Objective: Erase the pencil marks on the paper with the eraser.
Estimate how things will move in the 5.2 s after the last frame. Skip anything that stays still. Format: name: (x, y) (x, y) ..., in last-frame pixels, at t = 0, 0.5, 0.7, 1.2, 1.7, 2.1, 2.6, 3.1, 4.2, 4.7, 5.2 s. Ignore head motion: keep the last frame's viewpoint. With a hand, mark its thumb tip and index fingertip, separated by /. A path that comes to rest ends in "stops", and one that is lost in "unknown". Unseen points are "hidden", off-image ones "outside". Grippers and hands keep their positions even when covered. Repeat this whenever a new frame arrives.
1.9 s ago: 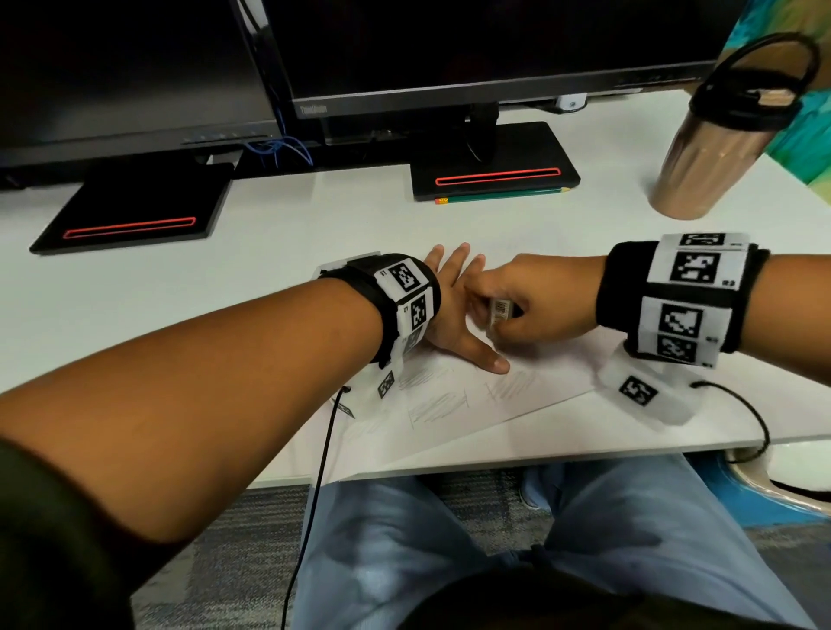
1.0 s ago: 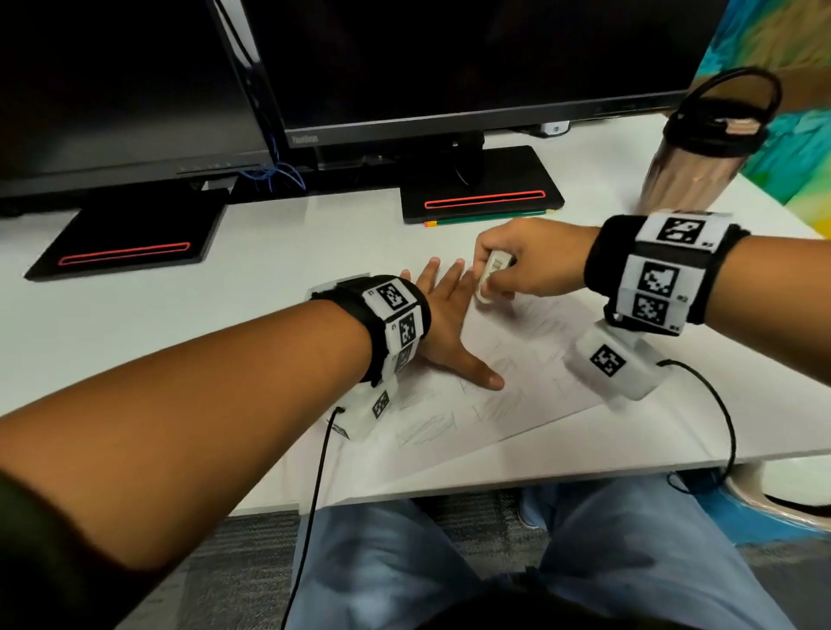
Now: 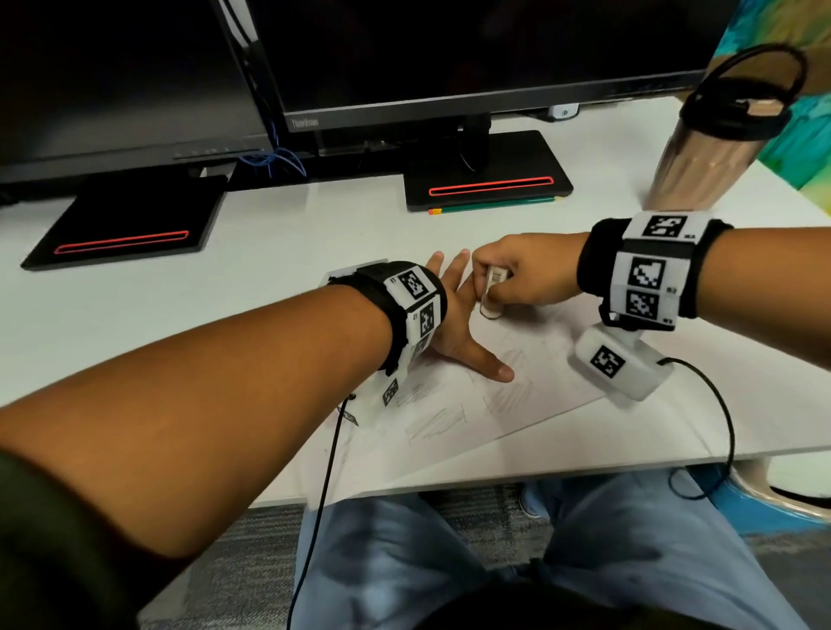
small white eraser: (493, 288) (505, 278) (499, 298) (506, 302) (507, 315) (507, 317) (511, 323) (508, 323) (493, 285) (477, 293) (473, 314)
left hand: (506, 378)/(483, 271) (508, 380)/(491, 269) (508, 380)/(489, 274) (507, 380)/(487, 270) (508, 379)/(488, 272) (507, 377)/(489, 273) (509, 379)/(490, 268) (508, 379)/(491, 272) (478, 390)/(461, 272) stops
right hand: (482, 307)/(480, 302) (492, 300)/(494, 292) (490, 312)/(491, 305) (498, 316)/(498, 309) (500, 326)/(494, 317) (500, 326)/(489, 321) (503, 329)/(494, 324) (499, 330)/(492, 322) (480, 298)/(481, 288) (466, 306)/(465, 300) (462, 329)/(462, 319)

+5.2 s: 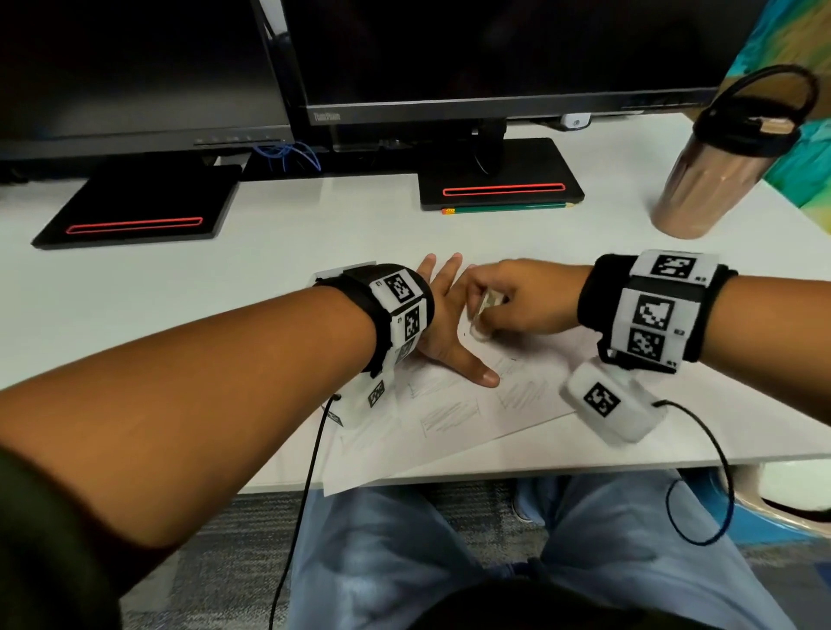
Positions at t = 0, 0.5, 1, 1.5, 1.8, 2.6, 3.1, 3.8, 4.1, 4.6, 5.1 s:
small white eraser: (487, 312) (498, 318) (510, 318) (531, 269) (514, 326) (530, 317) (537, 311) (533, 319) (535, 319) (520, 305) (495, 342)
left hand: (492, 384)/(473, 274) (492, 383)/(469, 269) (491, 383)/(470, 267) (509, 383)/(486, 262) (512, 386)/(499, 279) (516, 387)/(500, 272) (516, 386)/(499, 271) (516, 385)/(499, 271) (519, 381)/(498, 269) (501, 408)/(490, 285) (503, 403)/(495, 291)
right hand: (475, 326)/(475, 316) (484, 334)/(484, 323) (497, 335)/(497, 323) (519, 283)/(516, 278) (507, 331)/(501, 323) (520, 329)/(520, 323) (522, 326)/(526, 320) (521, 331)/(522, 325) (524, 335)/(523, 328) (504, 314)/(504, 310) (486, 343)/(482, 346)

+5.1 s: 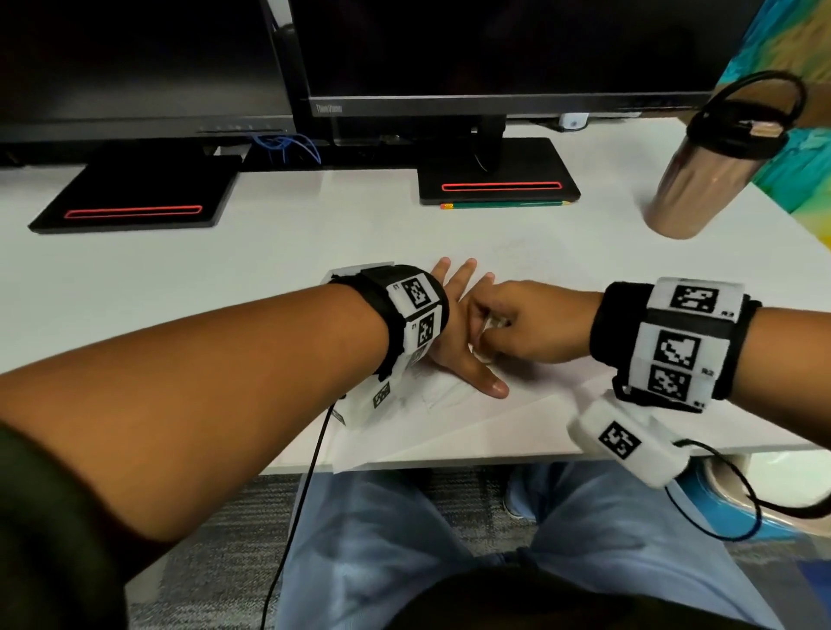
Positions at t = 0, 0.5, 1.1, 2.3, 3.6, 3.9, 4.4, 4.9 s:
small white eraser: (491, 333) (489, 333) (497, 319) (495, 335) (512, 315) (506, 333) (502, 327) (530, 320)
right hand: (483, 333)/(478, 337) (480, 339)/(478, 340) (486, 333)/(482, 329) (486, 346)/(481, 342) (499, 334)/(494, 327) (497, 346)/(491, 340) (494, 341)/(488, 336) (518, 336)/(515, 332)

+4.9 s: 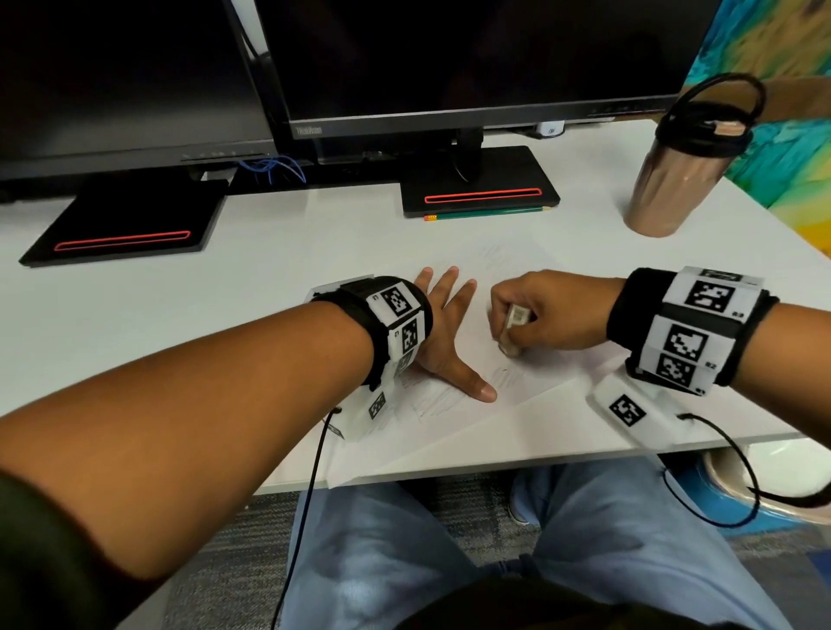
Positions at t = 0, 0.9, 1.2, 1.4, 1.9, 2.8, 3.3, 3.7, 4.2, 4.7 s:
small white eraser: (514, 326) (501, 326) (504, 322) (498, 328) (497, 332) (518, 314) (517, 314) (526, 285) (513, 316) (519, 310)
left hand: (488, 398)/(469, 281) (504, 396)/(496, 298) (504, 397)/(496, 295) (504, 395)/(496, 297) (505, 394)/(497, 299) (504, 396)/(494, 285) (503, 398)/(494, 285) (519, 387)/(501, 271) (510, 391)/(501, 291) (510, 390)/(500, 286)
right hand: (503, 342)/(500, 338) (491, 338)/(490, 335) (495, 337)/(492, 332) (491, 338)/(487, 333) (489, 342)/(488, 337) (506, 334)/(502, 327) (504, 334)/(500, 329) (511, 302)/(512, 296) (503, 328)/(502, 321) (509, 325)/(506, 321)

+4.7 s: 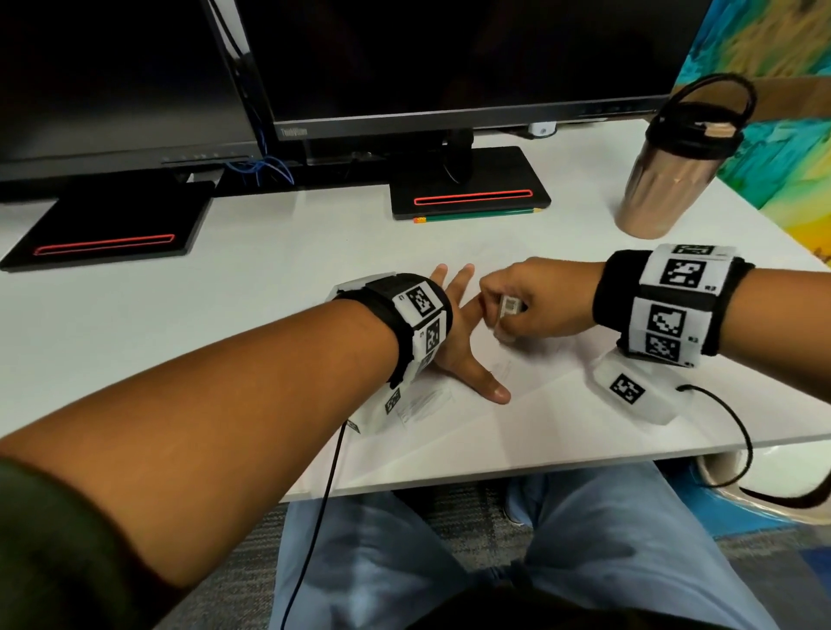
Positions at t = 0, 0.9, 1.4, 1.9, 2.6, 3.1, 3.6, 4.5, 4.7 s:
small white eraser: (508, 314) (513, 310) (527, 283) (493, 333) (467, 359) (473, 350) (481, 334) (478, 366) (484, 348)
left hand: (499, 396)/(490, 289) (502, 399)/(493, 287) (480, 406)/(480, 274) (473, 421)/(478, 301) (469, 418)/(471, 317) (470, 417)/(470, 307) stops
right hand: (498, 330)/(495, 325) (502, 332)/(499, 327) (509, 290)/(507, 289) (483, 345)/(481, 341) (460, 368)/(455, 365) (463, 364)/(460, 359) (469, 349)/(466, 345) (471, 378)/(467, 373) (472, 361)/(468, 357)

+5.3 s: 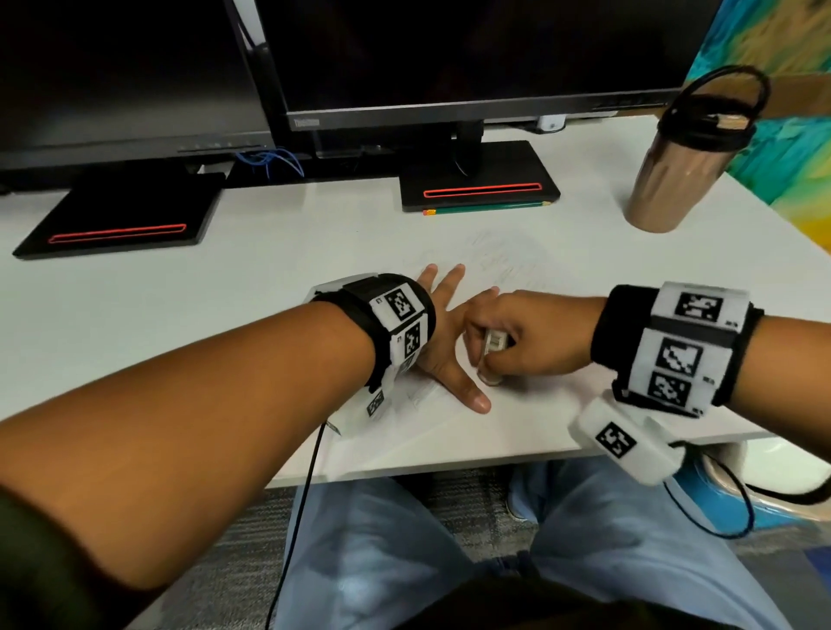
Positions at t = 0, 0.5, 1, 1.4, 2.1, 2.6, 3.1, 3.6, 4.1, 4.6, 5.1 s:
small white eraser: (492, 352) (515, 285) (493, 284) (500, 291) (508, 296) (499, 303) (502, 302) (505, 303) (509, 302) (512, 284) (511, 297)
white paper sheet with pencil marks: (445, 344) (439, 334) (441, 317) (443, 316) (441, 319) (442, 318) (441, 315) (441, 316) (440, 315) (437, 325) (437, 327)
left hand: (480, 409)/(485, 296) (486, 393)/(476, 278) (498, 366)/(481, 276) (499, 368)/(481, 273) (499, 372)/(482, 276) (498, 370)/(481, 285) (501, 370)/(482, 278) (500, 370)/(482, 277) (502, 370)/(482, 277) (509, 369)/(496, 276) (507, 371)/(495, 281)
right hand: (485, 360)/(482, 357) (506, 300)/(503, 297) (481, 295)/(480, 288) (489, 303)/(489, 298) (497, 306)/(497, 302) (488, 316)/(484, 312) (491, 316)/(488, 312) (496, 321)/(491, 314) (497, 325)/(494, 318) (502, 297)/(501, 291) (501, 315)/(499, 310)

